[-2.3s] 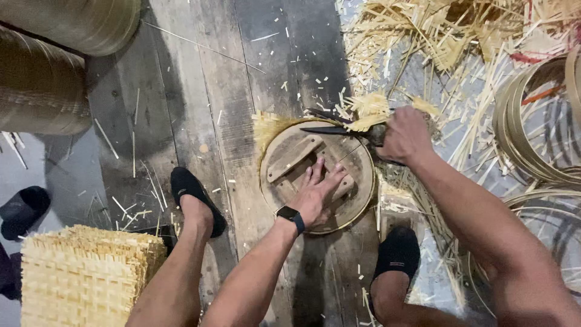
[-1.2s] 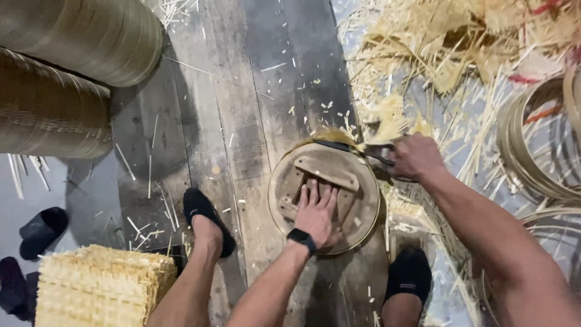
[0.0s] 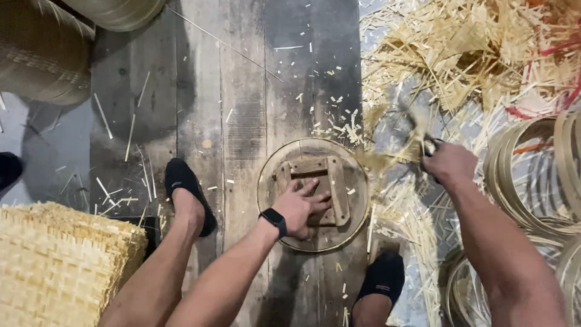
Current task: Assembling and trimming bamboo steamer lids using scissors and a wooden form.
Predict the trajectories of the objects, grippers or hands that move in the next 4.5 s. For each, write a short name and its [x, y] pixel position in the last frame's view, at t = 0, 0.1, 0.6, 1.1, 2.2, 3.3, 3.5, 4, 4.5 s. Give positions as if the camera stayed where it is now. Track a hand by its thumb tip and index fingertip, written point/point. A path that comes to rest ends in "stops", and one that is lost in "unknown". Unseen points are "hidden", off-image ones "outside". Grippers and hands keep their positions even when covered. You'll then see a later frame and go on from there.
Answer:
black scissors: [424, 141] [443, 144] [466, 161] stops
round wooden form: [313, 194] [316, 196] [332, 189] [322, 195] [271, 229] [309, 261] [317, 239] [300, 234] [224, 241]
round woven bamboo lid: [313, 195] [315, 197] [326, 202] [325, 195] [323, 189] outside stops
woven bamboo mat: [56, 268] [56, 268] [56, 268] [56, 268] [56, 268] [56, 268] [56, 268] outside [99, 154]
left hand: [306, 234]/[328, 206] [322, 198]/[326, 189] [359, 152]/[348, 151] [284, 161]/[279, 164] [295, 223]/[287, 217] [221, 193]/[223, 164] [210, 211]/[213, 178] [200, 214]/[209, 177] [228, 217]/[243, 177]
right hand: [425, 159]/[437, 164] [437, 162]/[461, 173] [379, 198]/[379, 200] [374, 222]/[375, 226] [340, 201]/[362, 177] [421, 200]/[399, 181] [402, 186]/[376, 176] [380, 205]/[371, 197] [396, 191]/[384, 188]

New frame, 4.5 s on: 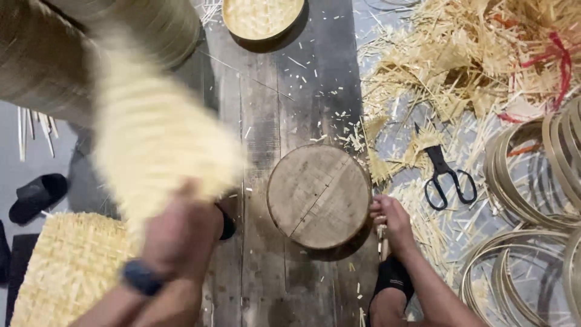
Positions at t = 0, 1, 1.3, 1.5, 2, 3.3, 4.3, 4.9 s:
woven bamboo mat: [159, 141] [327, 198] [344, 198] [366, 213] [323, 199] [318, 193] [333, 189] [333, 189]
thin bamboo hoop: hidden hidden hidden hidden hidden outside [346, 166] [329, 181]
left hand: [241, 214]/[255, 180] [279, 197]/[269, 200] [299, 225]/[293, 219] [346, 253]/[348, 250] [278, 210]/[268, 213] [275, 203]/[260, 196] [256, 154]/[267, 162] [267, 173]/[266, 171]
right hand: [386, 200]/[376, 199] [332, 225]/[333, 199] [330, 232]/[331, 205] [329, 230]/[330, 204] [368, 215]/[375, 189] outside [424, 124]/[412, 110] [391, 172]/[392, 156]

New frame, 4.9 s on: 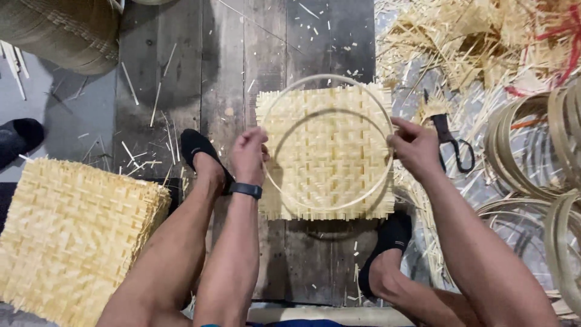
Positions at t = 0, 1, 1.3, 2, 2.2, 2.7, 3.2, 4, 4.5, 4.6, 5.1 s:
round wooden form: hidden hidden hidden hidden hidden hidden hidden hidden hidden [336, 154] [318, 160]
woven bamboo mat: [325, 153] [325, 153] [325, 153] [335, 145] [339, 142] [338, 148] [329, 144] [328, 128] [311, 127] [318, 120] [331, 156]
thin bamboo hoop: [327, 144] [327, 156] [327, 156] [333, 152] [335, 147] [338, 148] [329, 145] [328, 129] [311, 128] [316, 125] [330, 157]
left hand: [262, 133]/[260, 130] [270, 156]/[266, 153] [271, 155]/[267, 152] [323, 102]/[323, 92] [325, 96]/[325, 95] [331, 84]/[324, 89] [297, 93]/[290, 99] [253, 119]/[252, 121] [233, 115]/[239, 114] [222, 114]/[244, 106] [312, 135]/[276, 119]
right hand: [390, 137]/[391, 120] [380, 151]/[383, 145] [379, 151]/[381, 145] [300, 212]/[304, 177] [303, 203]/[301, 172] [347, 89]/[350, 95] [359, 99]/[352, 99] [423, 138]/[425, 141] [395, 119]/[369, 118] [425, 119]/[387, 115] [407, 151]/[413, 149]

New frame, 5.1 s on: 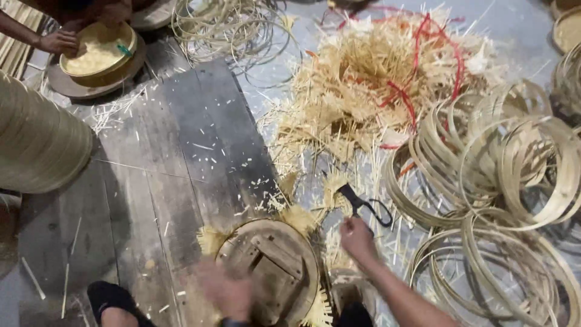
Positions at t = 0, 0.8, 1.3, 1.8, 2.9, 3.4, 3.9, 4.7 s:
black scissors: [356, 201] [353, 208] [357, 238] [309, 223] [302, 221] [303, 222] [304, 221] [296, 224]
round wooden form: [268, 272] [259, 264] [261, 262] [269, 265] [268, 271] [262, 270] [260, 274] [254, 275]
woven bamboo mat: [268, 271] [261, 261] [261, 258] [270, 261] [268, 271] [262, 270] [260, 273] [254, 274]
thin bamboo hoop: [268, 272] [259, 263] [260, 261] [269, 264] [268, 270] [262, 269] [260, 273] [254, 273]
left hand: [246, 257]/[210, 256] [289, 254]/[264, 234] [291, 255]/[269, 233] [297, 272]/[280, 238] [284, 301]/[288, 263] [293, 283]/[264, 254] [280, 306]/[268, 262] [289, 269]/[251, 250]
right hand: [339, 225]/[345, 219] [355, 233]/[369, 218] [365, 255]/[381, 256] [326, 242]/[335, 223] [327, 226]/[330, 220] [324, 228]/[332, 223] [324, 225]/[332, 223] [320, 235]/[326, 227]

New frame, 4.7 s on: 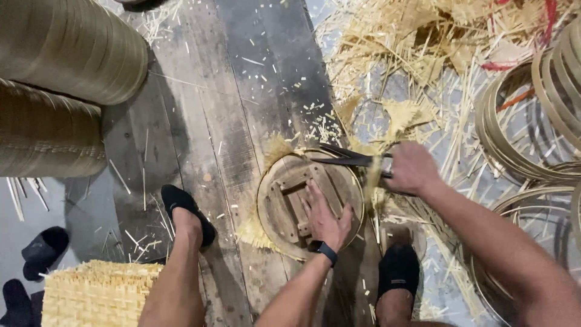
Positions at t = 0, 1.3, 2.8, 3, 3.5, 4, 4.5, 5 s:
black scissors: [365, 162] [381, 161] [372, 156] [344, 152] [459, 131] [458, 145] stops
round wooden form: [310, 204] [319, 201] [319, 203] [318, 204] [322, 205] [327, 210] [324, 204] [325, 196]
woven bamboo mat: [310, 205] [319, 201] [319, 204] [318, 205] [322, 205] [327, 210] [324, 205] [325, 197]
thin bamboo hoop: [310, 204] [319, 201] [319, 204] [318, 205] [322, 205] [327, 210] [324, 205] [325, 197]
left hand: [347, 206]/[309, 180] [354, 215]/[316, 187] [319, 232]/[334, 216] [315, 233]/[330, 219] [325, 219]/[326, 213] [346, 155]/[332, 157] [290, 161]/[286, 165] [275, 200]/[276, 205]
right hand: [391, 176]/[400, 168] [415, 178]/[427, 170] [407, 161]/[416, 162] [385, 145]/[391, 149] [449, 166]/[495, 147] [373, 197]/[377, 200] [377, 211]/[384, 214] [383, 198]/[384, 197]

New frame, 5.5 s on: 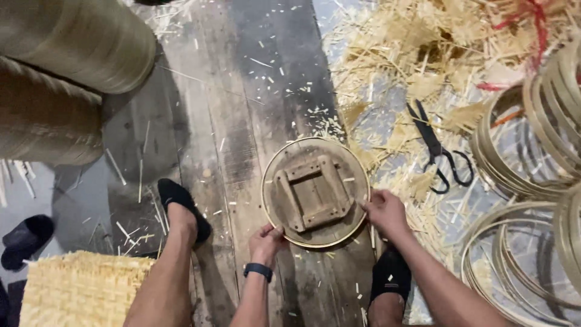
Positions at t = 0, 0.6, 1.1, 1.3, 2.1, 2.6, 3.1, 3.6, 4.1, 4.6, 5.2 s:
round wooden form: [316, 192] [326, 184] [406, 172] [367, 186] [316, 199] [307, 200] [296, 200] [283, 201] hidden hidden hidden
woven bamboo mat: [316, 193] [288, 188] [269, 78] [240, 6] stops
thin bamboo hoop: [316, 193] [288, 188] [269, 78] [240, 8] stops
woven bamboo mat: [82, 293] [82, 293] [82, 293] [82, 293] [69, 312] [303, 200] [301, 201] [343, 206] [304, 199] [297, 207] [314, 206]
thin bamboo hoop: hidden hidden hidden hidden hidden hidden hidden hidden hidden outside [392, 141]
left hand: [279, 228]/[279, 223] [277, 214]/[277, 211] [274, 151]/[273, 148] [261, 179]/[252, 160] [109, 326]/[127, 307] [318, 249]/[324, 233] [255, 210]/[248, 217] [332, 257]/[334, 252] [259, 219]/[245, 214] [256, 220]/[236, 213] [259, 149]/[258, 130]
right hand: [361, 204]/[363, 204] [325, 186]/[327, 177] [422, 199]/[415, 182] [391, 193]/[380, 188] [366, 210]/[360, 209] [369, 185]/[355, 190] [332, 208]/[339, 184] [309, 230]/[304, 202] [318, 229]/[313, 199] outside [498, 205]/[476, 190]

